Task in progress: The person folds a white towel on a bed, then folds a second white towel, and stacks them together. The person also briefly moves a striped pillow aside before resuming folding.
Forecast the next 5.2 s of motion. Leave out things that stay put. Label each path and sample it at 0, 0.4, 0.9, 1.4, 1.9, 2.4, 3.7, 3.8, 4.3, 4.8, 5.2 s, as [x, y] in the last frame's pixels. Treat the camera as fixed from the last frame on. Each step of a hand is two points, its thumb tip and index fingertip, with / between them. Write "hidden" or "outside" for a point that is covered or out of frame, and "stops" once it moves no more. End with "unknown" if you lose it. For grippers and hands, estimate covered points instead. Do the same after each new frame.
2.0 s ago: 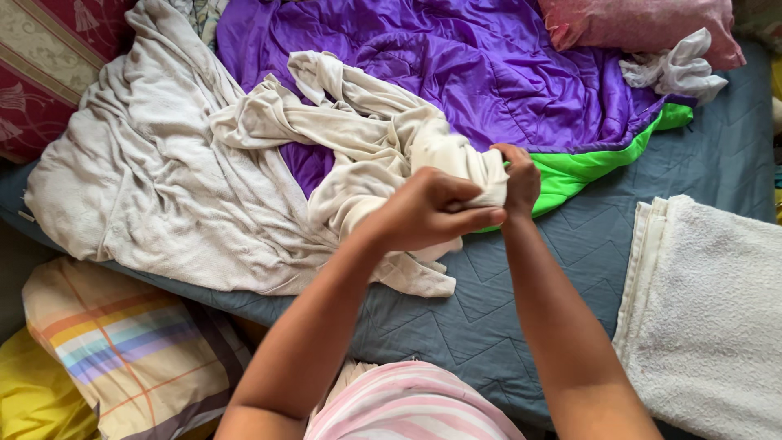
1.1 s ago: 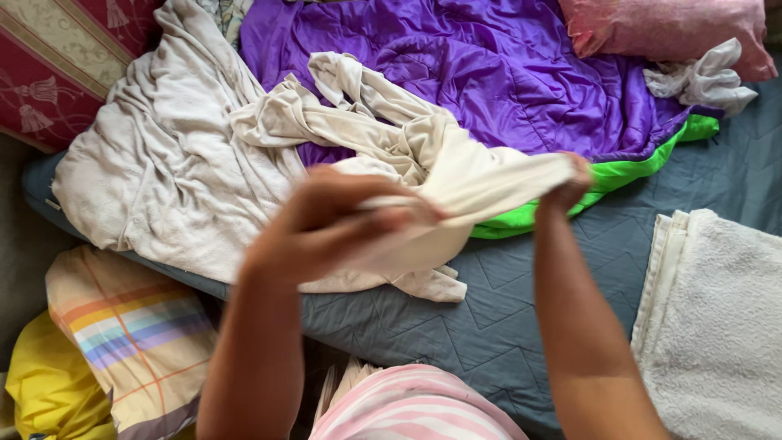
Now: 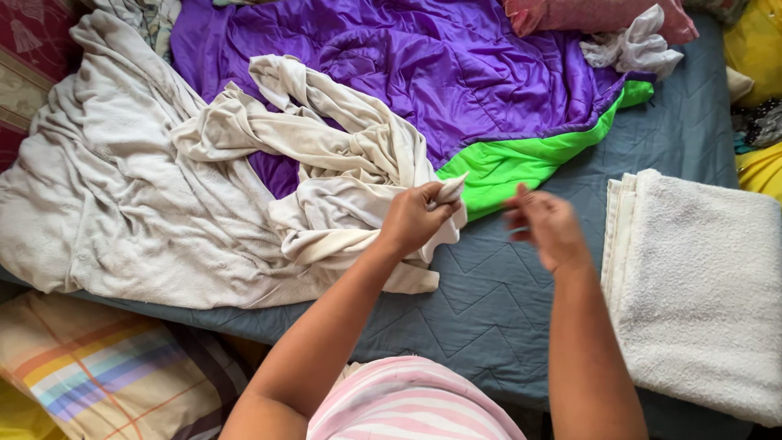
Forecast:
thin off-white towel: [348, 165] [355, 167] [351, 169] [352, 169] [353, 166] [348, 166] [434, 188] [433, 188] [413, 179] [426, 185] [484, 223]
left hand: [459, 205]/[451, 194] [455, 236]/[454, 194] [454, 221]/[461, 193] [430, 230]/[432, 203] [440, 234]/[439, 229] [453, 216]/[456, 208] [561, 259]/[541, 248] [562, 241]/[545, 236] [605, 243]/[606, 222] [485, 239]/[482, 234] [474, 223]/[485, 213]
right hand: [518, 189]/[507, 201] [498, 195]/[493, 186] [461, 194]/[449, 186] [452, 223]/[447, 203] [454, 226]/[454, 192] [457, 224]/[457, 210] outside outside [611, 242]/[606, 226] [779, 232]/[781, 218] outside

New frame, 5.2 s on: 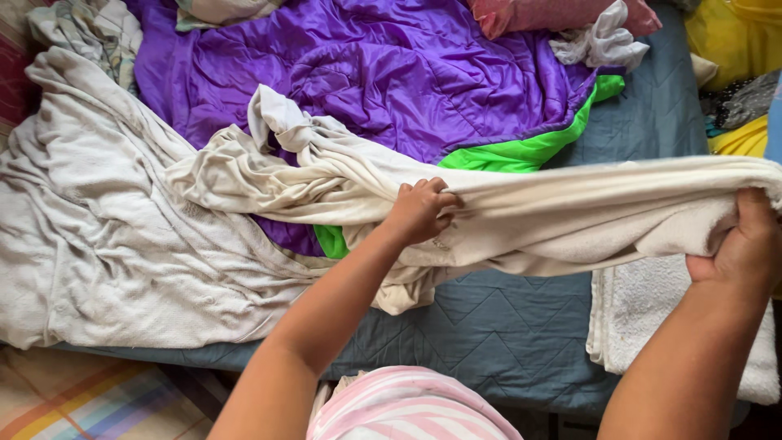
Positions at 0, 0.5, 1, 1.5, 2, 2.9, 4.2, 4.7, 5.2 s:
thin off-white towel: [458, 220] [446, 205] [454, 210] [464, 202] [481, 215] [459, 235] [465, 220] [485, 231] [454, 239]
left hand: [449, 221]/[457, 210] [417, 170]/[421, 159] [439, 235]/[421, 208] [427, 128]/[434, 102] [459, 151]/[466, 145] [420, 205]/[426, 197] [479, 277]/[474, 265] [459, 206]/[451, 200] [419, 211]/[424, 197]
right hand: [748, 182]/[737, 163] [738, 189]/[748, 182] [733, 187]/[742, 181] [771, 194]/[773, 183] outside [728, 205]/[735, 199] [717, 164]/[724, 164] [747, 187]/[756, 192] [668, 188]/[711, 166]

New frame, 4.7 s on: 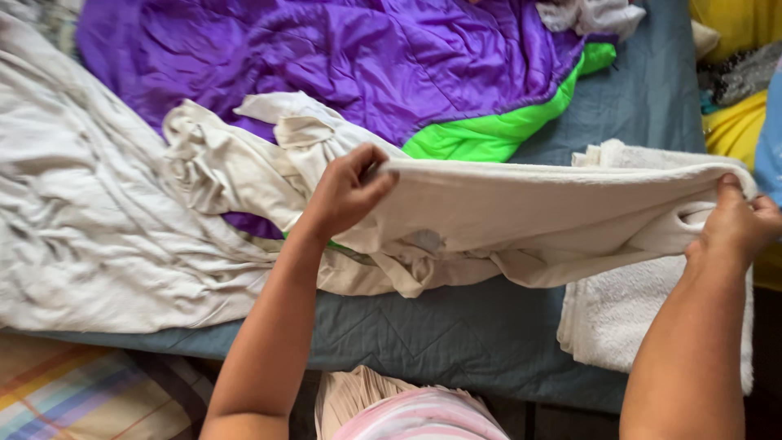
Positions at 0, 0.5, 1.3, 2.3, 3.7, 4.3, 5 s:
thin off-white towel: [434, 214] [394, 221] [407, 215] [376, 195] [394, 207] [355, 217] [344, 215]
left hand: [393, 184]/[386, 178] [348, 188]/[354, 172] [364, 199]/[370, 166] [415, 226]/[404, 208] [238, 185]/[237, 179] [324, 190]/[325, 174] [310, 219]/[306, 202]
right hand: [728, 176]/[739, 182] [633, 174]/[684, 150] [733, 170]/[711, 142] [590, 88]/[595, 88] [657, 174]/[673, 176] [468, 199]/[487, 163] [404, 178]/[402, 178]

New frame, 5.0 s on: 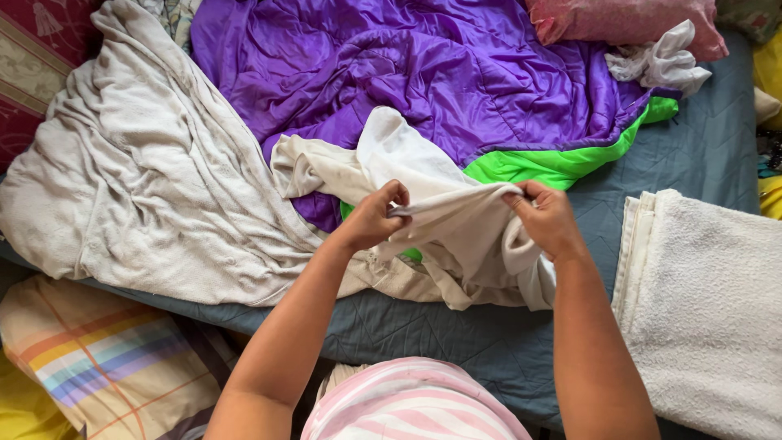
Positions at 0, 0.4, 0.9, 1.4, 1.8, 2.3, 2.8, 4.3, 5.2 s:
thin off-white towel: [440, 220] [442, 218] [432, 202] [457, 213] [445, 207] [453, 208] [467, 219] [473, 229] [435, 213]
left hand: [408, 220]/[407, 203] [407, 227]/[420, 214] [480, 228]/[461, 203] [458, 232]/[459, 216] [496, 241]/[477, 201] [503, 257]/[501, 238] [453, 230]/[440, 225] [311, 79]/[316, 71] [415, 231]/[416, 213]
right hand: [504, 195]/[500, 194] [514, 177]/[509, 176] [504, 188]/[498, 182] [564, 180]/[562, 176] [553, 189]/[550, 183] [588, 186]/[586, 180] [616, 188]/[614, 183] [759, 227]/[758, 224] [424, 231]/[429, 216]

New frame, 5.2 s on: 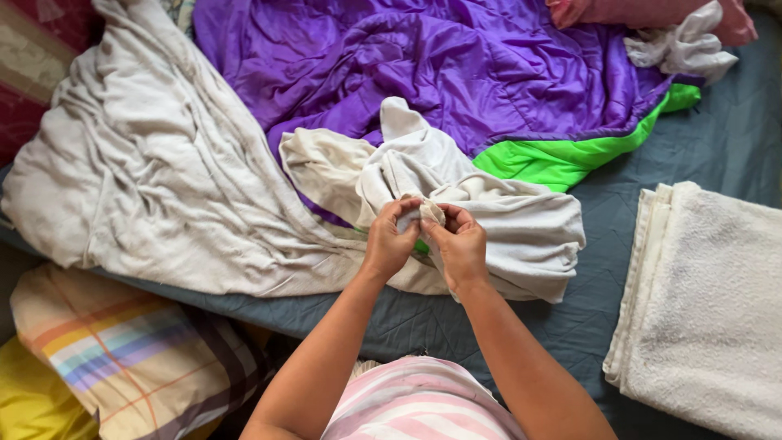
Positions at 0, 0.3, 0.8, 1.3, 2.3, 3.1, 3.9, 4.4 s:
thin off-white towel: [440, 202] [435, 201] [427, 206] [408, 210] [425, 236] [436, 257] [587, 258] [569, 284]
left hand: [419, 221]/[420, 202] [401, 226]/[402, 221] [366, 236]/[374, 232] [288, 235]/[299, 232] [226, 221]/[238, 224] [326, 304]/[309, 260] [413, 150]/[386, 99] [379, 139]/[361, 121]
right hand: [428, 220]/[434, 205] [421, 244]/[415, 224] [456, 234]/[449, 192] [462, 242]/[457, 230] [618, 277]/[615, 269] [685, 313]/[712, 274] outside outside

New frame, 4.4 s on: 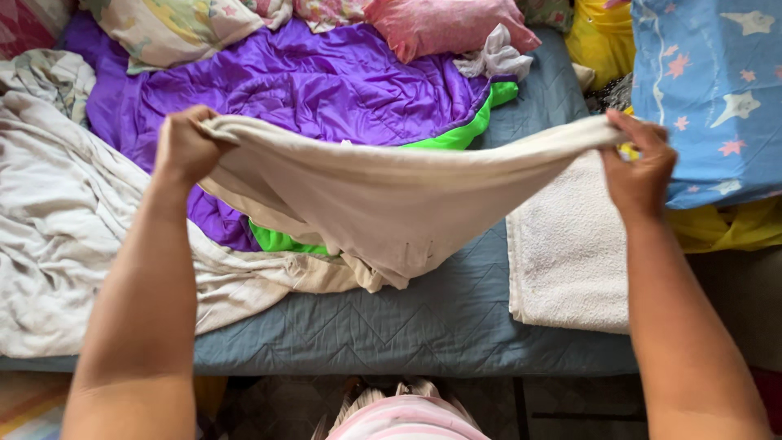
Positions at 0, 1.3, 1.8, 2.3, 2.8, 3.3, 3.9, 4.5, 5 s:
thin off-white towel: [391, 196] [375, 222] [381, 212] [381, 213] [378, 229] [372, 227] [381, 227] [390, 154] [428, 78]
left hand: [241, 138]/[225, 128] [374, 226]/[362, 220] [457, 214]/[436, 206] [434, 224]/[436, 221] [289, 221]/[292, 220] [172, 170]/[172, 200] [247, 213]/[231, 192] [171, 90]/[159, 78] outside
right hand: [596, 143]/[614, 112] [455, 230]/[452, 231] [440, 254]/[432, 254] [489, 231]/[479, 230] [541, 220]/[547, 215] [589, 180]/[585, 180] [661, 187]/[660, 188] [710, 99]/[691, 88] [695, 50]/outside

